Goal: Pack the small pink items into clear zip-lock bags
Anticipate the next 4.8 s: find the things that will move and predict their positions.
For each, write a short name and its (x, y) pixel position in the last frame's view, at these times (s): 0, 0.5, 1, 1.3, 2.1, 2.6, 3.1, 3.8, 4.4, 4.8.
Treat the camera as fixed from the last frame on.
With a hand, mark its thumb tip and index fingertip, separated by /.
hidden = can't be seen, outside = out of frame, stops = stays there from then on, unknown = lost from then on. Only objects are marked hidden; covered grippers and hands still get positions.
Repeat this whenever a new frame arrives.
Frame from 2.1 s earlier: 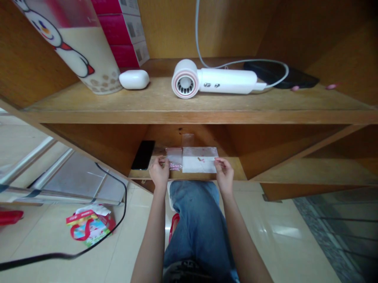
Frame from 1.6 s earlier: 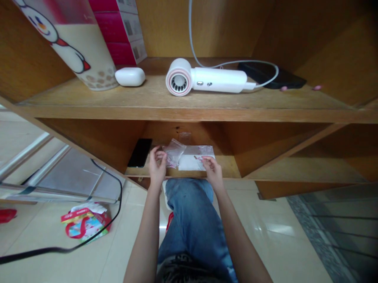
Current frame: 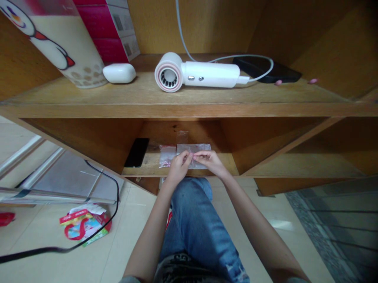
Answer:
clear zip-lock bag: (197, 159) (197, 158) (196, 157) (198, 153) (190, 157) (187, 154) (190, 151) (189, 152) (187, 154) (184, 153)
left hand: (192, 155)/(191, 161) (192, 156)/(193, 162) (188, 157)/(188, 162) (180, 154)/(182, 151) (182, 153)/(182, 152) (180, 154)/(180, 152) (185, 157)/(185, 154) (182, 155)/(184, 151) (186, 153)/(184, 147) (175, 151)/(179, 147)
right hand: (194, 159)/(192, 157) (195, 157)/(194, 159) (202, 153)/(202, 155) (199, 153)/(197, 154) (195, 152)/(192, 155) (197, 149)/(190, 148) (197, 149)/(192, 149) (196, 151)/(191, 151) (193, 152)/(190, 156) (191, 154)/(194, 161)

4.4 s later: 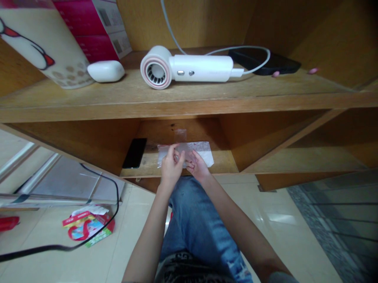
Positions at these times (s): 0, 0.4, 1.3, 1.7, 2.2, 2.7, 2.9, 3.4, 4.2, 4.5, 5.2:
clear zip-lock bag: (185, 153) (182, 153) (180, 135) stops
clear zip-lock bag: hidden hidden hidden hidden hidden (166, 155) (166, 155) (165, 152) (180, 152) (183, 154) (190, 154)
left hand: (183, 153)/(181, 146) (172, 150)/(176, 146) (193, 142)/(189, 137) (193, 144)/(188, 139) (170, 146)/(165, 140) (161, 156)/(158, 151) (160, 156)/(158, 151) (156, 153)/(154, 148) (172, 148)/(176, 144) (176, 148)/(175, 144) (187, 152)/(188, 156)
right hand: (191, 150)/(188, 155) (189, 152)/(192, 159) (191, 151)/(192, 152) (191, 151)/(190, 149) (191, 150)/(192, 150) (193, 149)/(194, 150) (195, 147)/(196, 149) (196, 144)/(196, 146) (188, 153)/(186, 154) (187, 153)/(187, 155) (191, 152)/(191, 155)

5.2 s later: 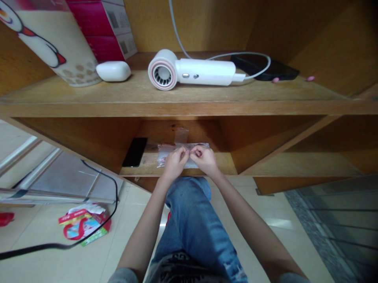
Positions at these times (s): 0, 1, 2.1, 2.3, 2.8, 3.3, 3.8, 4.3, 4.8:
clear zip-lock bag: (190, 155) (190, 157) (189, 151) (188, 151) (186, 150) (185, 152) (182, 150) (179, 140) (178, 132)
left hand: (188, 152)/(188, 157) (188, 154)/(188, 160) (179, 153)/(179, 152) (178, 153)/(179, 152) (180, 158)/(180, 152) (178, 154)/(182, 149) (176, 150)/(182, 147) (178, 150)/(180, 144) (188, 148)/(186, 137)
right hand: (191, 153)/(191, 156) (188, 158)/(183, 156) (199, 145)/(192, 148) (198, 146)/(191, 146) (194, 148)/(189, 147) (193, 148)/(188, 151) (193, 148)/(191, 155) (196, 141)/(197, 149) (194, 149)/(195, 150)

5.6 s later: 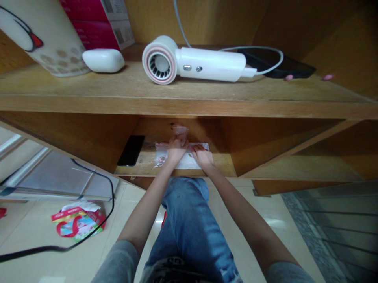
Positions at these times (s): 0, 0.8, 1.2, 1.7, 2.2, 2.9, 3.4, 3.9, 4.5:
clear zip-lock bag: hidden hidden hidden (164, 155) (165, 155) (183, 155) (192, 153) (192, 159) (191, 159)
left hand: (186, 141)/(184, 135) (188, 132)/(184, 125) (184, 126)/(182, 117) (168, 161)/(166, 155) (164, 159)/(166, 157) (174, 154)/(174, 152) (173, 153)/(173, 154) (185, 157)/(185, 163) (186, 158)/(186, 163)
right hand: (193, 149)/(193, 150) (193, 150)/(193, 150) (193, 151)/(193, 150) (193, 151)/(194, 150) (196, 145)/(197, 146) (192, 153)/(190, 156) (191, 156)/(190, 157) (185, 163)/(186, 163) (187, 160)/(186, 164)

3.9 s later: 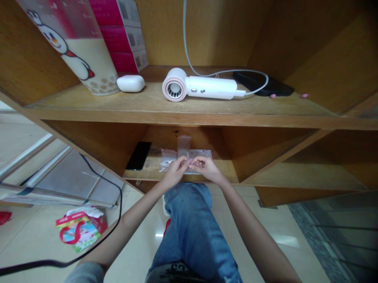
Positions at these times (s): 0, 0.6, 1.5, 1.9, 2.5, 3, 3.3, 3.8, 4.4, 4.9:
clear zip-lock bag: (196, 164) (195, 163) (194, 162) (190, 161) (191, 160) (189, 153) (192, 155) (189, 153) (186, 156) (187, 156)
left hand: (190, 161)/(189, 167) (190, 162)/(190, 167) (188, 165)/(190, 168) (183, 162)/(183, 165) (187, 161)/(188, 164) (182, 157)/(182, 158) (185, 158)/(184, 158) (181, 159)/(182, 156) (180, 152)/(181, 148) (181, 153)/(184, 146)
right hand: (190, 166)/(190, 167) (191, 164)/(190, 168) (192, 163)/(191, 168) (196, 160)/(198, 164) (192, 163)/(184, 161) (197, 154)/(194, 152) (198, 154)/(193, 155) (198, 152)/(191, 150) (194, 154)/(189, 158) (196, 153)/(191, 157)

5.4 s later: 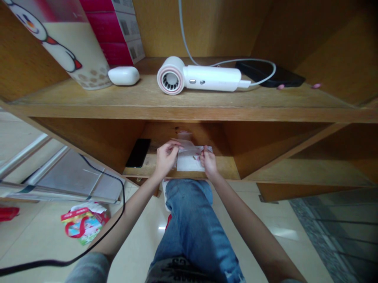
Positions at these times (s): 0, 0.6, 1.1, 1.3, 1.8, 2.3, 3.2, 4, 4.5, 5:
clear zip-lock bag: (187, 147) (183, 136) (184, 139) stops
clear zip-lock bag: hidden hidden hidden hidden (171, 156) (169, 157) (177, 156) (187, 160) (190, 162) (189, 163)
left hand: (177, 147)/(181, 146) (193, 152)/(189, 142) (191, 152)/(190, 144) (190, 152)/(188, 144) (170, 152)/(168, 146) (165, 158)/(161, 152) (165, 159)/(162, 149) (183, 164)/(183, 167) (186, 162)/(184, 168) (187, 164)/(185, 167)
right hand: (206, 145)/(202, 155) (201, 150)/(203, 152) (199, 152)/(201, 151) (199, 153)/(201, 151) (199, 153)/(201, 151) (199, 152)/(201, 152) (198, 147)/(196, 148) (185, 164)/(187, 164) (186, 166)/(184, 166) (188, 166)/(186, 168)

